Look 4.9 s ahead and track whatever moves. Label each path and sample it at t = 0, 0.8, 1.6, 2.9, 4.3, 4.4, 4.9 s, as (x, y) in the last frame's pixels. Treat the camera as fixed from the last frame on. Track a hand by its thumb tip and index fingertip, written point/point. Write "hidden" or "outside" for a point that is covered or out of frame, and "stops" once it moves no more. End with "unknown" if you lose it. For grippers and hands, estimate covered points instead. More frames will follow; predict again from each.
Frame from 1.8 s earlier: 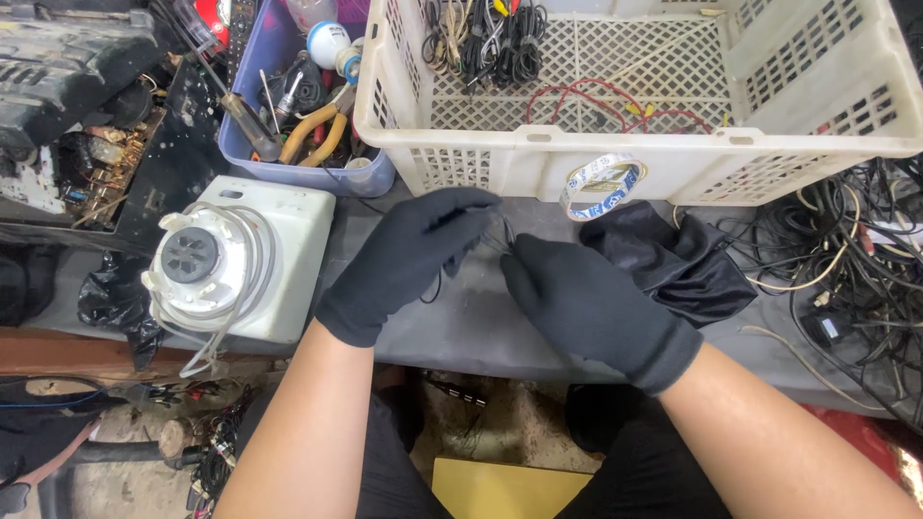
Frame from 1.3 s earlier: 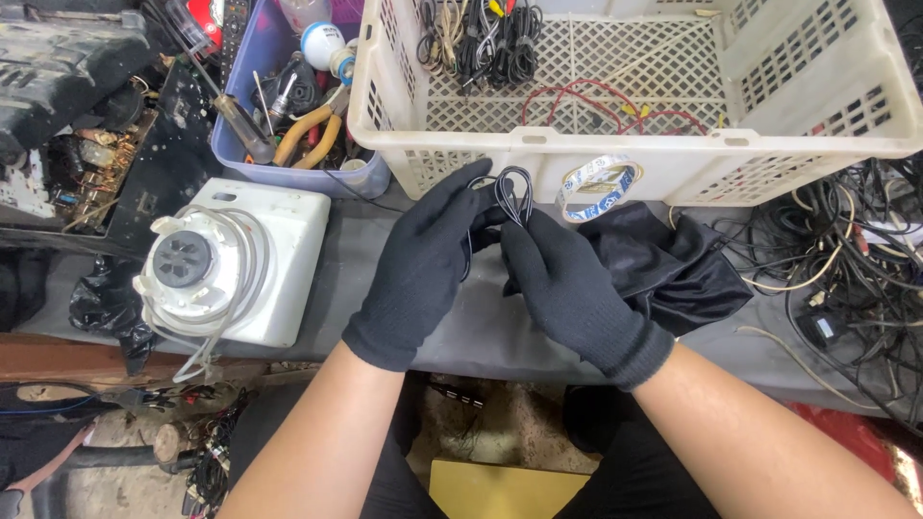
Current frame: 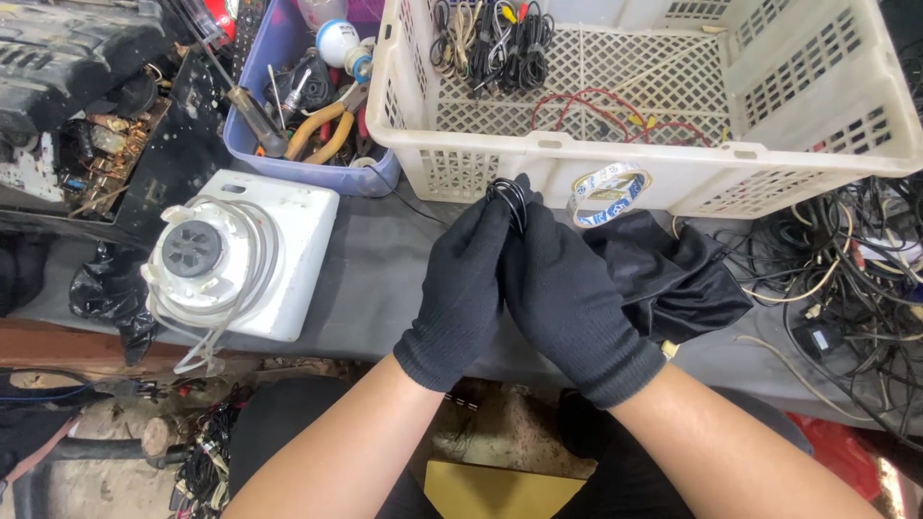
thin black audio cable: (513, 213) (503, 255) (509, 268) (523, 236) (526, 227) (525, 225) (528, 202)
left hand: (508, 190)/(515, 177) (509, 223)/(512, 175) (495, 271)/(527, 248) (501, 275)/(495, 277) (473, 202)/(466, 184) (474, 204)/(467, 184) (496, 198)/(501, 182)
right hand: (485, 242)/(515, 208) (493, 253)/(497, 271) (506, 275)/(505, 293) (539, 228)/(540, 259) (527, 233)/(513, 277) (522, 231)/(516, 276) (534, 212)/(524, 226)

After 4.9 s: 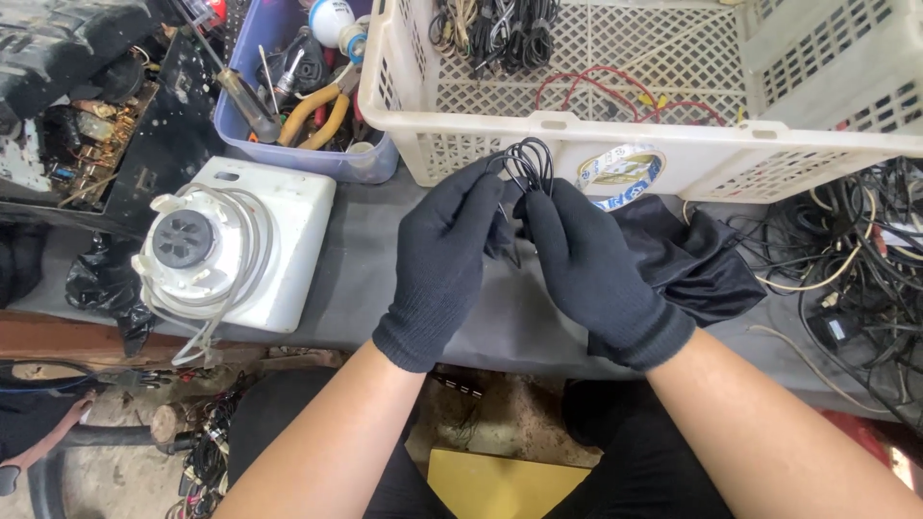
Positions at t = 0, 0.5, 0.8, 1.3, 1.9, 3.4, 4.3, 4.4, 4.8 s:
thin black audio cable: (531, 187) (514, 195) (512, 204) (513, 207) (509, 214) (502, 197) (493, 214) stops
left hand: (496, 183)/(503, 166) (491, 183)/(491, 172) (498, 187)/(491, 182) (504, 188)/(490, 176) (499, 194)/(498, 154) (515, 182)/(518, 174) (474, 220)/(478, 212) (473, 214)/(473, 208) (491, 199)/(495, 202)
right hand: (537, 198)/(526, 213) (512, 208)/(505, 227) (499, 219)/(494, 230) (506, 218)/(493, 238) (507, 232)/(493, 269) (515, 210)/(507, 231) (501, 217)/(501, 249) (500, 226)/(498, 252) (502, 230)/(506, 250)

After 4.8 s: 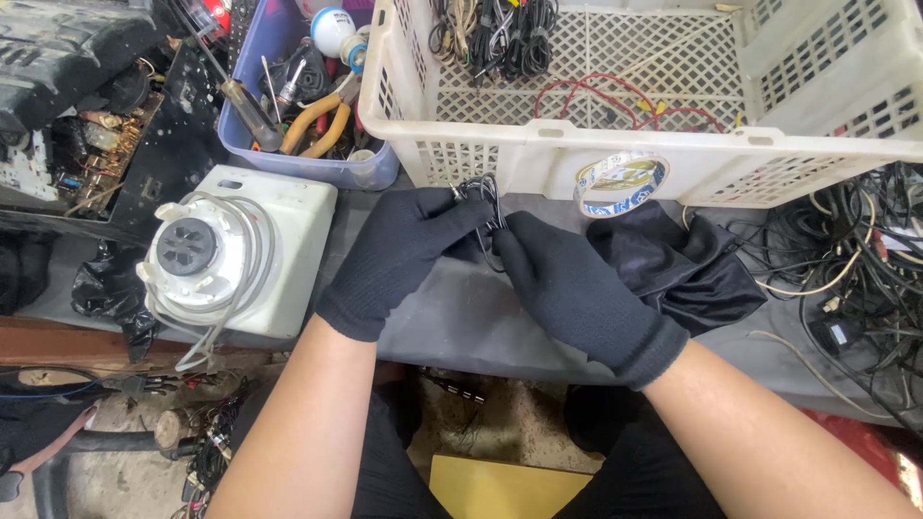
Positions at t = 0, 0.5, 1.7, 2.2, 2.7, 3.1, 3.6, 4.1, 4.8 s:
thin black audio cable: (490, 222) (483, 228) (479, 223) (484, 227) (502, 262) (521, 275) (514, 264) (545, 259) (689, 218)
left hand: (488, 204)/(493, 208) (489, 229)/(481, 152) (488, 217)/(491, 195) (486, 224)/(491, 204) (502, 269)/(515, 237) (516, 297)/(519, 258) (490, 291)/(503, 253) (544, 273)/(541, 255) (569, 163)/(564, 199)
right hand: (500, 235)/(505, 255) (496, 247)/(498, 262) (481, 246)/(484, 227) (483, 237)/(478, 249) (508, 262)/(513, 278) (518, 269)/(528, 280) (535, 279)/(522, 250) (563, 275)/(556, 263) (714, 233)/(699, 219)

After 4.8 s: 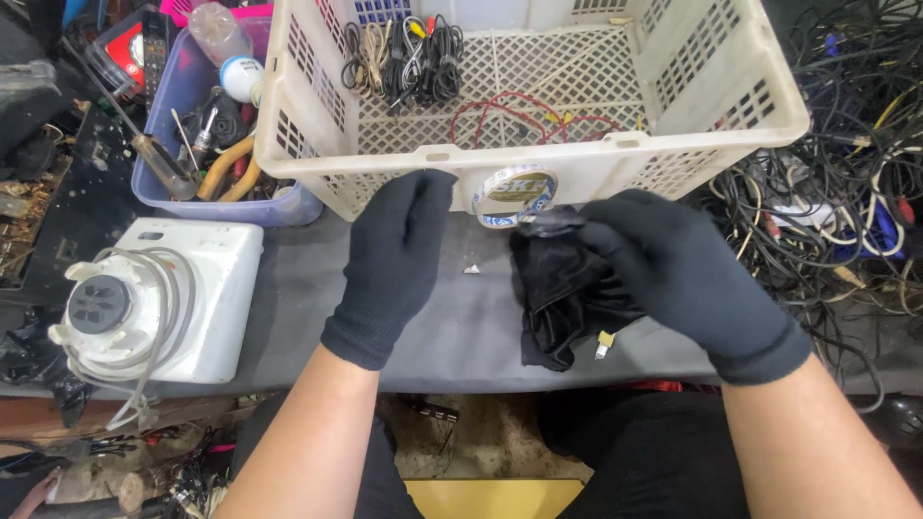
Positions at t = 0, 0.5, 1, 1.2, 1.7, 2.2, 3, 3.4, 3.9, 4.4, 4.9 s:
thin black audio cable: (565, 222) (596, 173) (599, 173) (593, 175) (553, 195) (522, 197) (513, 196) stops
white and blue tape roll: (513, 198) (532, 207) (518, 192) (527, 202) (541, 243) (527, 235) stops
left hand: (442, 184)/(446, 217) (501, 184)/(530, 199) (533, 200)/(486, 254) (537, 227)/(529, 235) (559, 269)/(546, 273) (540, 248)/(532, 268) (544, 242)/(523, 276) (539, 237)/(519, 273) (536, 240)/(511, 279) (540, 242)/(512, 281) (533, 233)/(526, 243)
right hand: (586, 233)/(576, 221) (620, 184)/(612, 183) (626, 188)/(616, 184) (614, 182)/(604, 177) (575, 204)/(563, 188) (547, 220)/(526, 182) (543, 230)/(525, 188) (545, 231)/(527, 191) (551, 230)/(524, 192) (539, 215)/(527, 198) (536, 203)/(524, 191)

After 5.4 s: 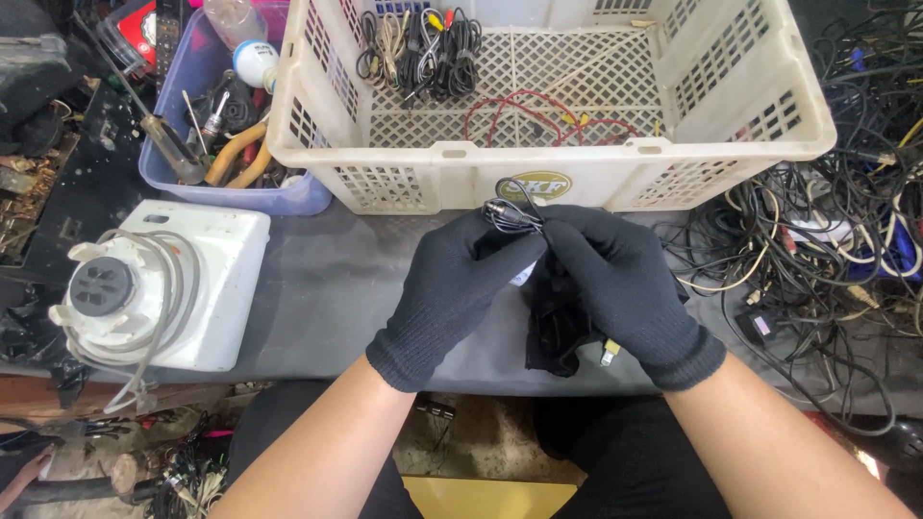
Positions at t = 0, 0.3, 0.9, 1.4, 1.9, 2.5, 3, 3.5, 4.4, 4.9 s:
thin black audio cable: (522, 221) (521, 228) (511, 263) (527, 252) (530, 250) (504, 244) (493, 244) (494, 246) (504, 249) (502, 247)
white and blue tape roll: (524, 267) (533, 221) (529, 259) (536, 288) (526, 290) (515, 286) (517, 294) (511, 279) (518, 242) (518, 217)
left hand: (541, 226)/(529, 224) (533, 241)/(523, 220) (523, 283)/(539, 232) (512, 264)/(521, 252) (501, 262)/(518, 248) (492, 260)/(507, 243) (495, 254)/(511, 233) (516, 286)/(517, 232) (519, 275)/(517, 228) (520, 266)/(513, 202)
right hand: (548, 220)/(534, 213) (551, 230)/(531, 232) (540, 259)/(528, 260) (550, 241)/(539, 248) (551, 267)/(545, 228) (542, 273)/(521, 232) (543, 271)/(517, 237) (542, 260)/(514, 234) (532, 261)/(513, 245) (531, 250)/(524, 238)

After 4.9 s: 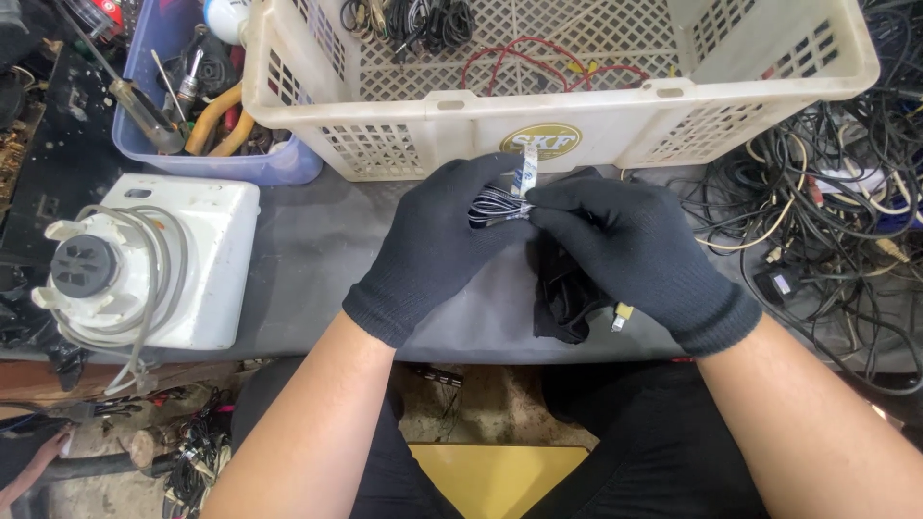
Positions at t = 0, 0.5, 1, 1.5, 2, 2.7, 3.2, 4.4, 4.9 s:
thin black audio cable: (508, 209) (503, 221) (493, 235) (487, 242) (489, 243) (487, 249) (487, 251) (546, 225) (517, 184)
white and blue tape roll: (525, 176) (537, 270) (513, 232) (495, 192) (495, 192) (493, 188) (493, 181) (516, 178) (557, 221)
left hand: (527, 229)/(519, 159) (482, 161)/(509, 230) (496, 190)/(502, 206) (499, 184)/(510, 207) (503, 184)/(448, 218) (505, 182)/(484, 222) (502, 177)/(483, 220) (526, 195)/(506, 231) (542, 279)/(536, 271)
right hand: (540, 212)/(531, 199) (541, 221)/(529, 210) (536, 240)/(520, 240) (519, 241)/(508, 242) (513, 236)/(516, 247) (511, 240)/(510, 250) (513, 244)/(513, 246) (539, 225)/(535, 224) (574, 198)/(574, 192)

